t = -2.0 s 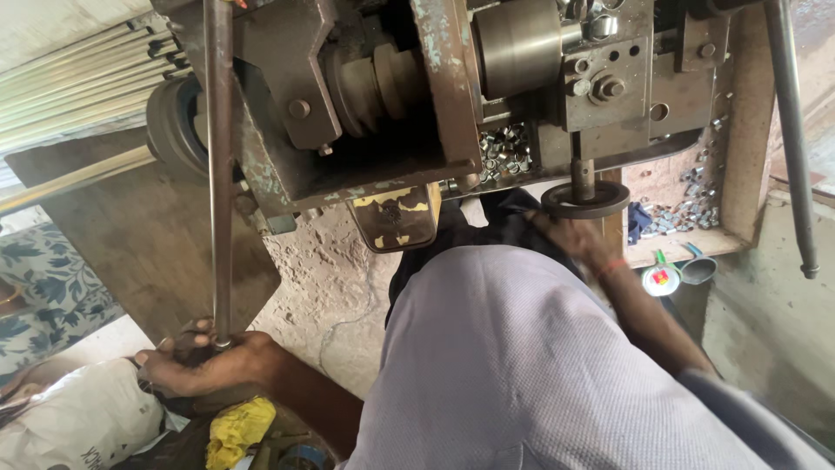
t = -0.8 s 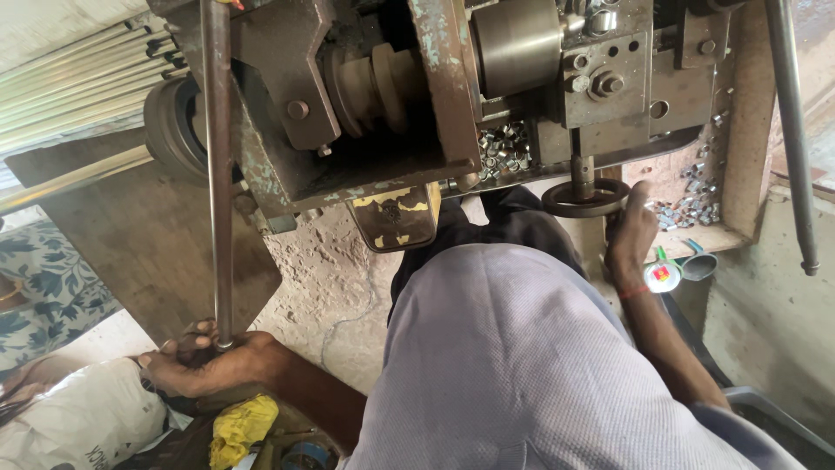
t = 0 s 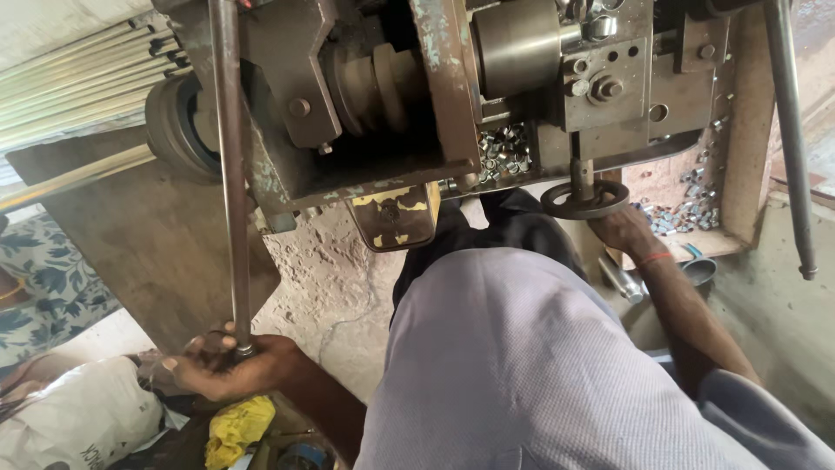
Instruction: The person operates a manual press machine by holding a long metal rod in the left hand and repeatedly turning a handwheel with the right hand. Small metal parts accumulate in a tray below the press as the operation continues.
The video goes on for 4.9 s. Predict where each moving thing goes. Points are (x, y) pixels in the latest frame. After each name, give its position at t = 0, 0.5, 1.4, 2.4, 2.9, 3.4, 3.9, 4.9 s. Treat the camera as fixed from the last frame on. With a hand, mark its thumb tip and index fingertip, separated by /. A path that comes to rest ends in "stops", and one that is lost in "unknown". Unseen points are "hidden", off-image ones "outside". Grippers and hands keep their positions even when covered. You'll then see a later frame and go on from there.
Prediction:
left hand: (225, 331)/(177, 363) (158, 364)/(162, 341) (161, 366)/(161, 340) (221, 331)/(179, 361) (163, 356)/(165, 338) (206, 326)/(160, 348) (206, 326)/(163, 353) (216, 334)/(174, 352)
right hand: (586, 209)/(574, 199) (619, 213)/(610, 198) (668, 186)/(614, 207) (575, 208)/(567, 205) (613, 213)/(604, 203) (666, 194)/(614, 200) (681, 186)/(628, 214) (596, 206)/(581, 199)

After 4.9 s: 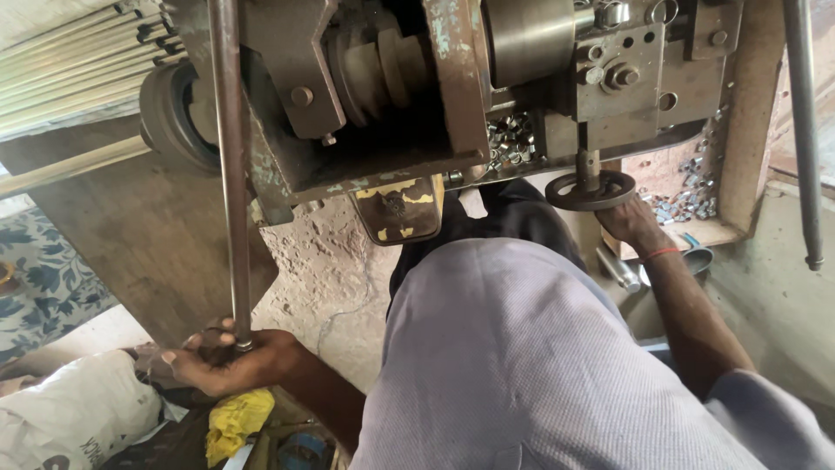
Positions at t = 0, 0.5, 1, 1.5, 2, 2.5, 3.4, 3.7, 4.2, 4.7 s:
long steel lever rod: (234, 170) (224, 164) (224, 165) (227, 166) (222, 159) (224, 165) (218, 169) (219, 168) (223, 169) (215, 170)
left hand: (206, 334)/(162, 354) (153, 361)/(142, 336) (149, 359)/(154, 336) (178, 354)/(152, 342) (194, 315)/(147, 343) (208, 334)/(170, 359) (193, 332)/(152, 353) (180, 336)/(140, 346) (172, 353)/(142, 340) (209, 327)/(158, 360)
right hand: (591, 198)/(576, 191) (584, 207)/(580, 202) (666, 176)/(609, 185) (662, 183)/(614, 214) (619, 211)/(603, 220) (574, 198)/(572, 195) (659, 182)/(609, 195) (662, 183)/(612, 204) (548, 212)/(552, 202) (545, 210)/(547, 202)

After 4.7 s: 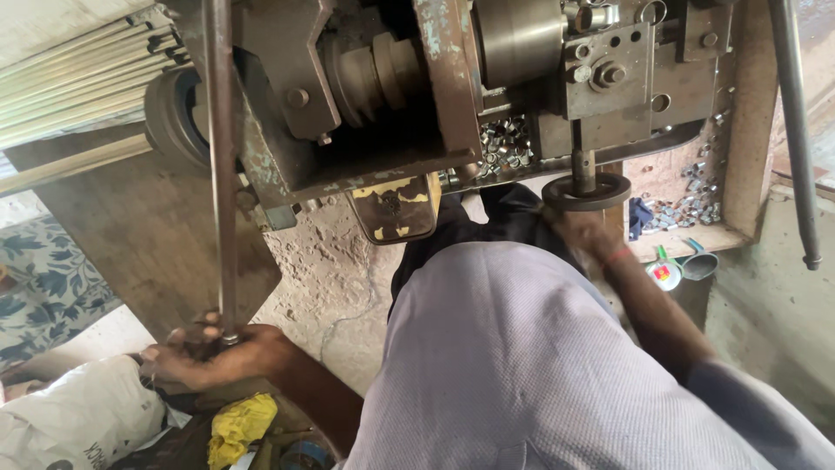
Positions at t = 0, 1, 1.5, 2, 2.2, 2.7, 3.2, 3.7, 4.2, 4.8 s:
left hand: (216, 321)/(165, 352) (152, 356)/(157, 336) (144, 350)/(168, 337) (189, 327)/(157, 334) (204, 310)/(147, 345) (219, 317)/(173, 345) (153, 355)/(145, 336) (149, 345)/(164, 334) (156, 342)/(160, 331) (157, 367)/(136, 343)
right hand: (546, 211)/(548, 204) (641, 190)/(601, 199) (665, 180)/(619, 212) (535, 204)/(539, 198) (613, 208)/(604, 209) (577, 197)/(573, 191) (552, 217)/(556, 206) (658, 177)/(604, 188) (615, 193)/(595, 219) (558, 225)/(551, 227)

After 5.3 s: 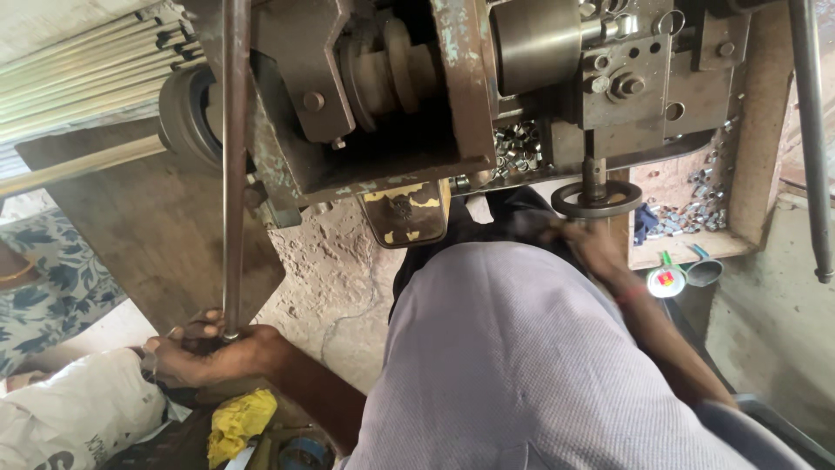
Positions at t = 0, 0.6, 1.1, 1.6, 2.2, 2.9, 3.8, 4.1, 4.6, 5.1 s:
long steel lever rod: (234, 167) (237, 167) (237, 169) (225, 156) (211, 157) (227, 163) (218, 164) (220, 165) (218, 168) (214, 162)
left hand: (159, 344)/(167, 336) (185, 327)/(148, 334) (183, 331)/(148, 333) (151, 354)/(162, 328) (139, 339)/(161, 329) (213, 330)/(172, 340) (145, 350)/(163, 324) (157, 352)/(159, 325) (144, 349)/(163, 331) (138, 352)/(157, 333)
right hand: (569, 227)/(561, 221) (653, 191)/(606, 193) (662, 181)/(609, 198) (578, 209)/(573, 207) (598, 207)/(602, 187) (554, 206)/(548, 194) (644, 186)/(608, 189) (661, 189)/(621, 222) (664, 183)/(619, 222) (549, 196)/(556, 192)

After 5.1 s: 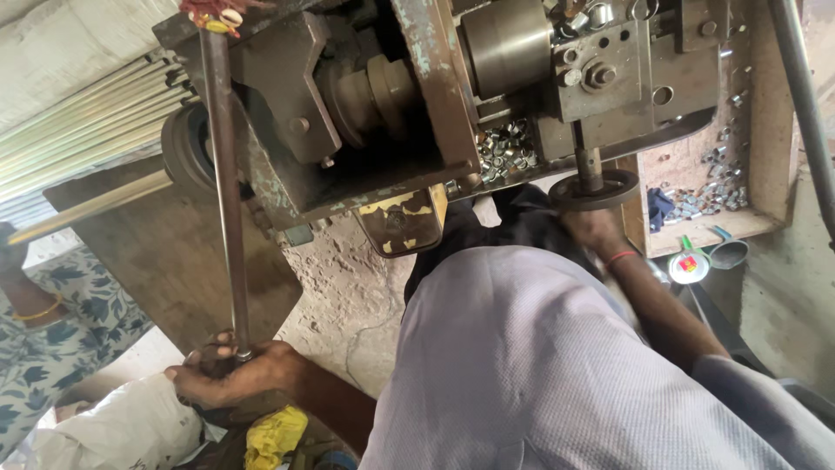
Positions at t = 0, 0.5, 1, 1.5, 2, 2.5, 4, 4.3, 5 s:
long steel lever rod: (230, 196) (241, 200) (236, 202) (239, 203) (237, 201) (238, 193) (244, 200) (242, 200) (251, 203)
left hand: (175, 379)/(191, 360) (245, 344)/(201, 379) (213, 361)/(183, 367) (186, 381)/(186, 357) (182, 383)/(184, 357) (232, 340)/(188, 367) (227, 341)/(180, 374) (210, 370)/(182, 366) (233, 356)/(197, 374)
right hand: (558, 193)/(566, 188) (585, 191)/(579, 189) (617, 208)/(609, 198) (649, 174)/(613, 179) (668, 172)/(632, 219) (556, 212)/(563, 203) (649, 187)/(616, 189) (669, 176)/(630, 216) (566, 207)/(560, 212)

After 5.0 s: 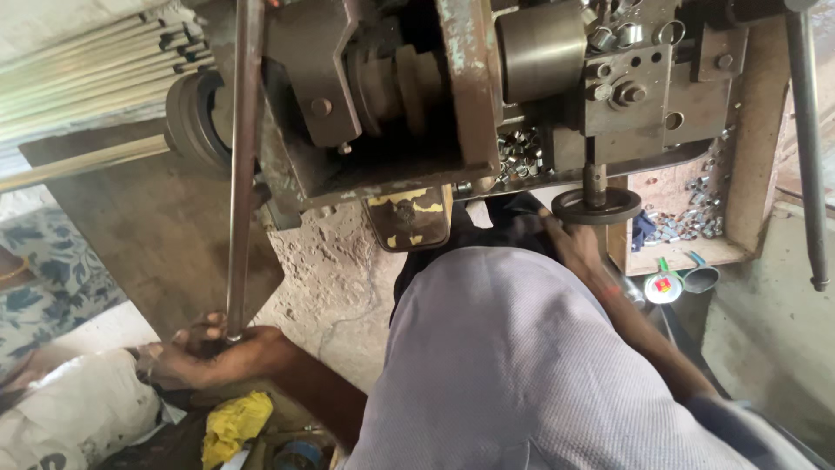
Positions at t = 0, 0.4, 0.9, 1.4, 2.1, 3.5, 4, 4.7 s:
left hand: (207, 331)/(167, 348) (211, 309)/(166, 339) (205, 311)/(158, 338) (162, 355)/(151, 326) (171, 359)/(156, 331) (193, 328)/(150, 334) (197, 317)/(156, 333) (207, 320)/(176, 340)
right hand: (559, 211)/(552, 215) (572, 242)/(568, 254) (552, 229)/(559, 221) (599, 218)/(583, 234) (671, 192)/(620, 218) (615, 227)/(607, 213) (659, 196)/(615, 194) (673, 190)/(619, 216)

